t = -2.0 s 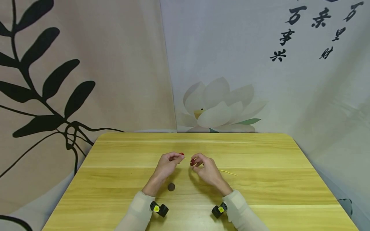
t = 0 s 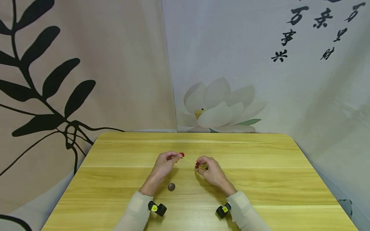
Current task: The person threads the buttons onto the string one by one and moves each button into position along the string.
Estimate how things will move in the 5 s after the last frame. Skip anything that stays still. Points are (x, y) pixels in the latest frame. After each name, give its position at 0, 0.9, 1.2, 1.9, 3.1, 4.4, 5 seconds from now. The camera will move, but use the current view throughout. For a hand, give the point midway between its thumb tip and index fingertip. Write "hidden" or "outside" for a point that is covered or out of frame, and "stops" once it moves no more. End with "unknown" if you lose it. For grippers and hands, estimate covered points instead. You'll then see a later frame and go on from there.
dark red button: (197, 165) (202, 168) (204, 169) stops
right hand: (193, 166) (198, 169) (199, 170) (201, 171) (191, 157) (188, 155) (191, 154)

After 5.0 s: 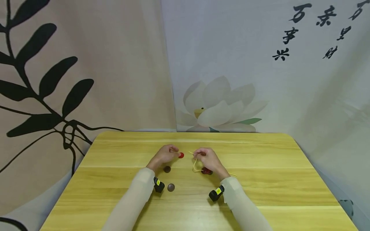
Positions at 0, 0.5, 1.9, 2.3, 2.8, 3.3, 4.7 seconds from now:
yellow string: (195, 167) (194, 167) (194, 167) (194, 167) (194, 168) (194, 168) (192, 158)

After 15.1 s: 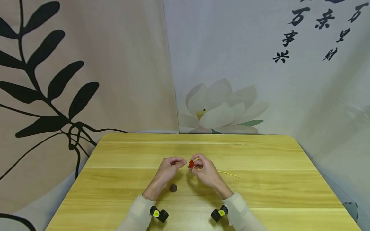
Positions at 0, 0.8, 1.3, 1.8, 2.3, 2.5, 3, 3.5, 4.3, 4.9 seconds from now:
bright red button: (191, 164) (193, 164) (194, 165) (196, 165) (197, 165) (197, 165) (199, 165) (200, 165) (203, 166) (204, 169)
right hand: (187, 165) (188, 166) (189, 166) (191, 166) (192, 166) (192, 166) (194, 166) (196, 166) (199, 168) (200, 171)

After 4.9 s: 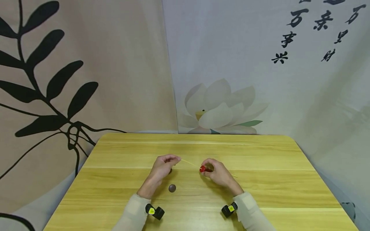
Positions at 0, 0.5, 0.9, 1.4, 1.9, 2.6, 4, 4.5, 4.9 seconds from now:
yellow string: (198, 167) (198, 168) (198, 167) (198, 168) (197, 168) (194, 167) (193, 166) (186, 162) (188, 161)
left hand: (176, 159) (177, 159) (177, 158) (177, 159) (178, 159) (177, 160) (177, 161) (176, 160) (168, 161)
right hand: (199, 170) (199, 171) (199, 172) (199, 172) (197, 168) (184, 162) (184, 164) (185, 162) (186, 161)

